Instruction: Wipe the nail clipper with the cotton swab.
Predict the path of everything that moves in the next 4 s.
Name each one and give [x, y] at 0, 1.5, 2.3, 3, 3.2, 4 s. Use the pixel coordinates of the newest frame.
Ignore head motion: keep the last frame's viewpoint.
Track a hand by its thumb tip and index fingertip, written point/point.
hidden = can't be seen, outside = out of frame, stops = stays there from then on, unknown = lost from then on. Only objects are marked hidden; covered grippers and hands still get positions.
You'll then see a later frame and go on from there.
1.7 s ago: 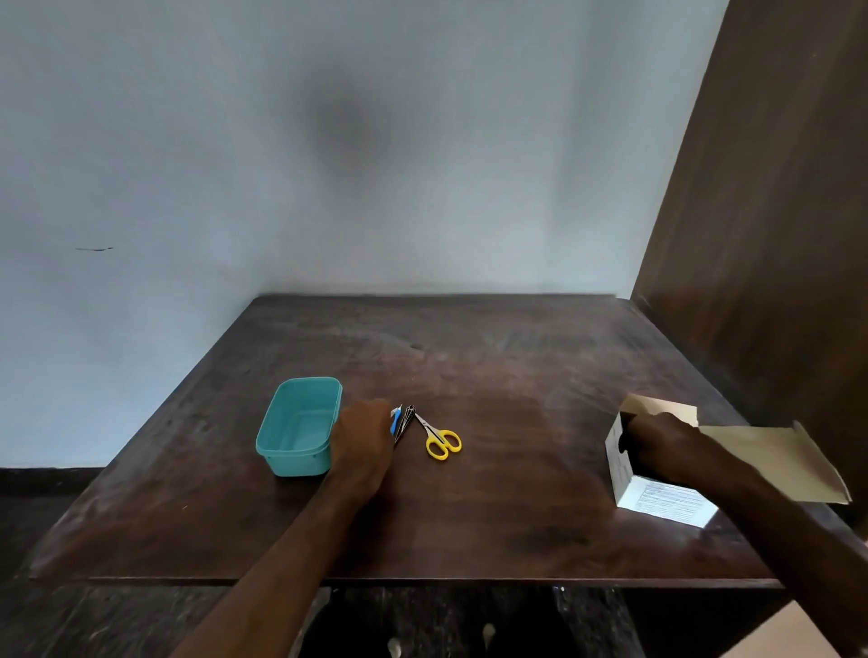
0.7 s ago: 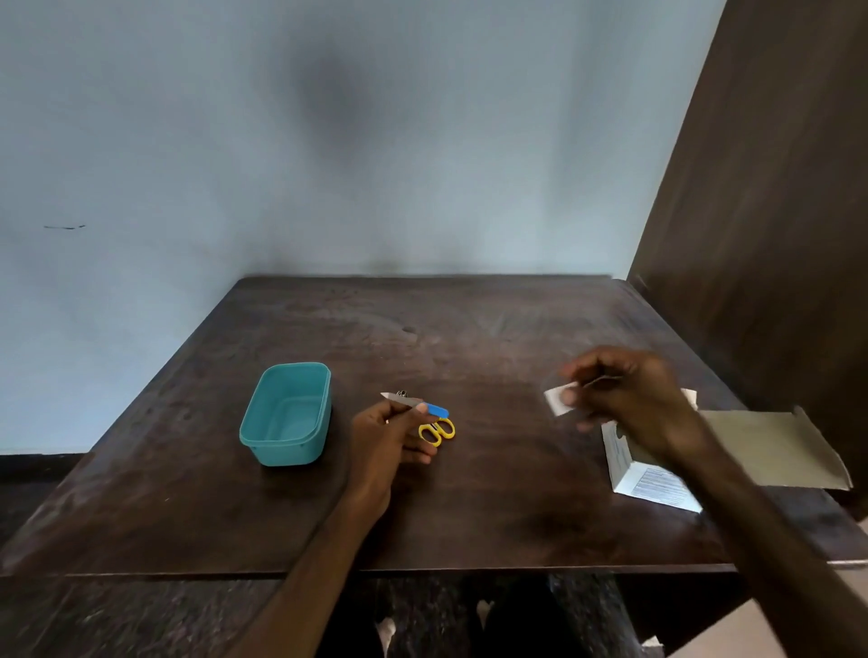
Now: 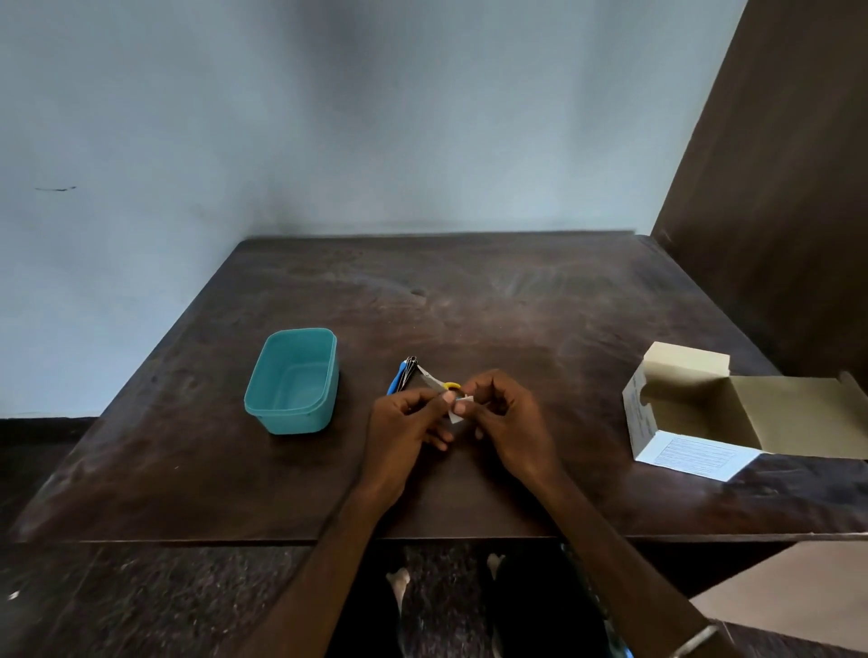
left hand: [447, 394]/[456, 403] [441, 392]/[444, 398] [436, 392]/[440, 391] [438, 391]/[442, 406] [440, 391]/[444, 403] [436, 391]/[435, 407]
right hand: [456, 405]/[463, 400] [459, 411]/[452, 402] [454, 409]/[448, 404] [453, 412]/[453, 415] stops

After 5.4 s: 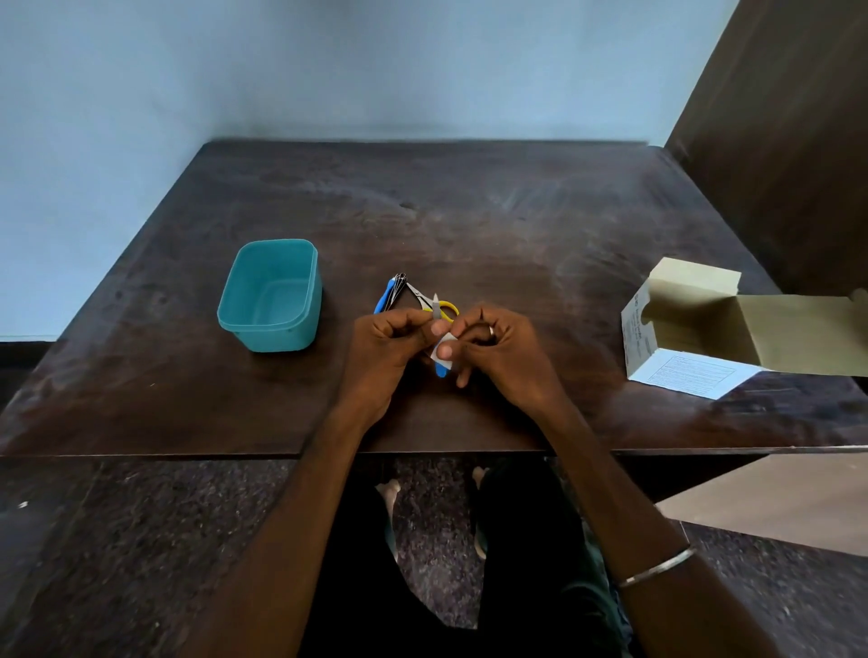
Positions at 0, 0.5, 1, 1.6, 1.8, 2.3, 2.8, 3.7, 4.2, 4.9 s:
white cotton swab pad: [442, 350] [473, 313] [468, 319] [468, 319] [470, 319] [470, 315] [466, 319] [466, 327] [473, 317] [452, 343]
metal nail file with short blue handle: [439, 334] [451, 320] [452, 323] [452, 323] [452, 324] [451, 324] [450, 324] [447, 330] [436, 350] [442, 355]
right hand: [440, 349]/[451, 339] [477, 310]/[476, 304] [471, 312]/[461, 319] [469, 312]/[461, 321] [470, 313]/[462, 325] [472, 308]/[463, 322] [466, 312]/[462, 323] [465, 320]/[454, 324] [472, 314]/[462, 314] [448, 340]/[456, 335]

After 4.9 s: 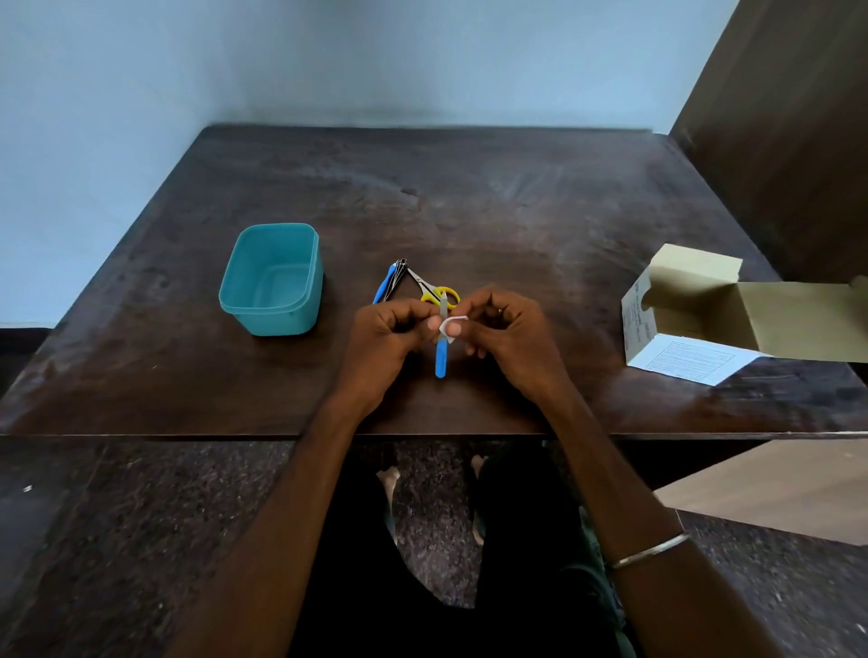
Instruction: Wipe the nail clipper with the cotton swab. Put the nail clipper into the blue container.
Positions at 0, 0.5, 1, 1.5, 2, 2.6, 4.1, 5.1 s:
white cotton swab pad: [452, 327] [461, 311] [474, 302] [458, 327] [461, 321] [462, 324] [503, 289] [486, 303]
metal nail file with short blue handle: [442, 339] [449, 349] [434, 313] [419, 305] [442, 320] [442, 322] [431, 301] hidden
left hand: [437, 323]/[448, 317] [448, 329]/[451, 331] [446, 315]/[441, 310] [401, 288]/[415, 293] [432, 309]/[440, 304] [431, 310]/[437, 305] [423, 322]/[425, 307] [287, 282]/[274, 269]
right hand: [448, 324]/[456, 319] [464, 306]/[470, 303] [475, 298]/[484, 296] [456, 321]/[462, 313] [454, 316]/[454, 310] [453, 320]/[452, 311] [496, 285]/[502, 274] [480, 301]/[482, 292]

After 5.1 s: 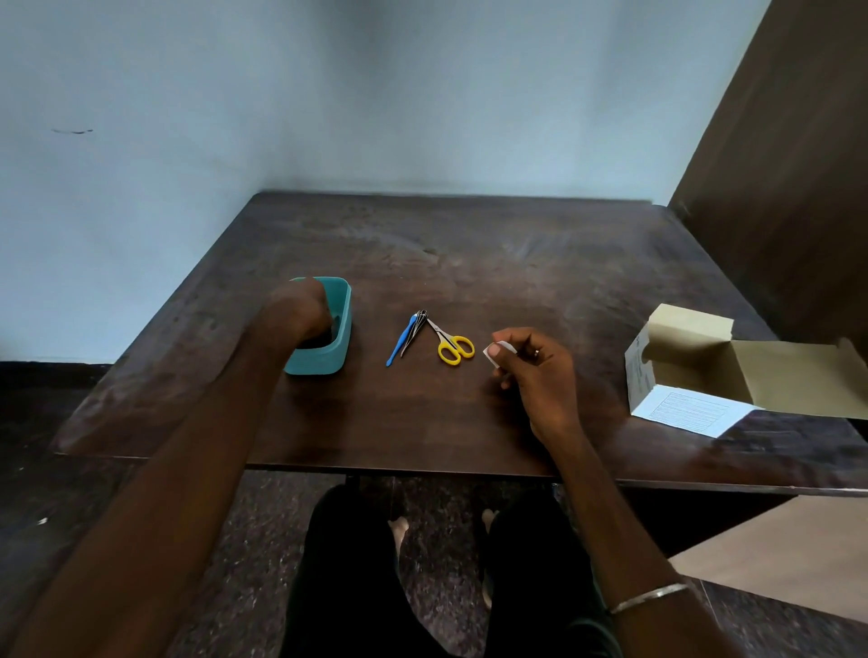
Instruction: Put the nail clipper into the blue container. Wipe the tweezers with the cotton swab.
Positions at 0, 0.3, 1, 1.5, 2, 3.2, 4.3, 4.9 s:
white cotton swab pad: [498, 351] [498, 351] [495, 352] [490, 348] [494, 347] [508, 339] stops
slim blue stick tool with metal tip: [401, 339] [401, 339] [413, 321] [407, 309] [480, 340] [504, 360] [499, 356] [504, 349]
left hand: [321, 328]/[310, 316] [320, 325]/[313, 315] [389, 334]/[390, 331] [400, 329]/[389, 325] [466, 372]/[464, 370] [501, 389]/[492, 379] [478, 380]/[499, 383] [494, 380]/[488, 374]
right hand: [493, 350]/[494, 341] [493, 349]/[495, 341] [493, 349]/[495, 342] [489, 349]/[492, 336] [494, 345]/[497, 341] [514, 332]/[502, 342] stops

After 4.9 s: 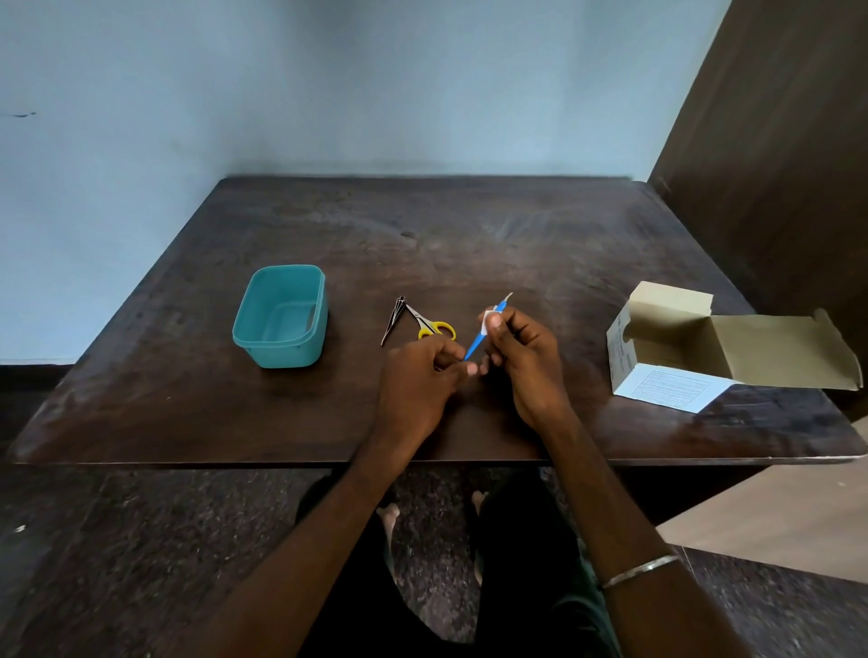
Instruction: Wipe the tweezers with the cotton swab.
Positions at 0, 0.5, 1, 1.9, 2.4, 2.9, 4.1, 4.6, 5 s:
white cotton swab pad: [488, 320] [482, 322] [476, 328] [457, 345] [457, 340] [473, 326] [471, 326] [470, 330] [489, 311]
slim blue stick tool with metal tip: [483, 334] [482, 331] [486, 314] [461, 327] [453, 307] hidden [460, 330] [460, 335] [451, 331]
left hand: [475, 365]/[469, 359] [456, 357]/[468, 364] [462, 353]/[479, 364] [463, 292]/[468, 297] [450, 268]/[450, 267] [435, 297]/[444, 291] [462, 333]/[461, 305] [459, 334]/[460, 310] [440, 334]/[448, 323]
right hand: [490, 315]/[480, 330] [484, 319]/[475, 336] [476, 326]/[471, 344] [456, 339]/[454, 354] [457, 337]/[455, 351] [472, 331]/[468, 321] [477, 323]/[469, 334] [475, 328]/[468, 332] [492, 320]/[491, 303]

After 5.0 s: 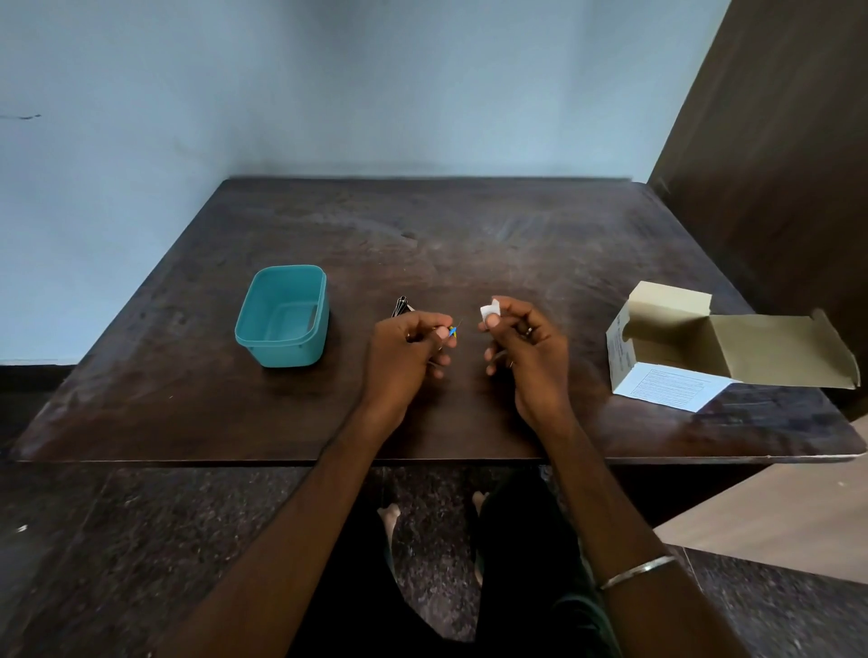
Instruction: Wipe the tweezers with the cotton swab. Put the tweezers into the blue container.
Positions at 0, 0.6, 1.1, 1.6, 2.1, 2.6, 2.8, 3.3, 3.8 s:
white cotton swab pad: [490, 311] [472, 327] [472, 335] [474, 333] [496, 325] [496, 334] [488, 330] [474, 329] [472, 329]
slim blue stick tool with metal tip: [452, 331] [446, 352] [445, 357] [443, 359] [411, 348] [348, 277] [311, 260] [299, 320] hidden
left hand: [440, 333]/[448, 323] [448, 336]/[460, 329] [448, 340]/[466, 337] [445, 346]/[458, 341] [423, 319]/[426, 309] [343, 239]/[343, 233] [311, 226]/[310, 217] [303, 303]/[295, 297] [294, 306]/[285, 298]
right hand: [492, 320]/[491, 303] [467, 334]/[475, 333] [466, 341]/[481, 342] [470, 337]/[482, 341] [481, 326]/[497, 326] [475, 338]/[499, 341] [471, 334]/[484, 334] [476, 329]/[474, 325] [473, 330]/[470, 326]

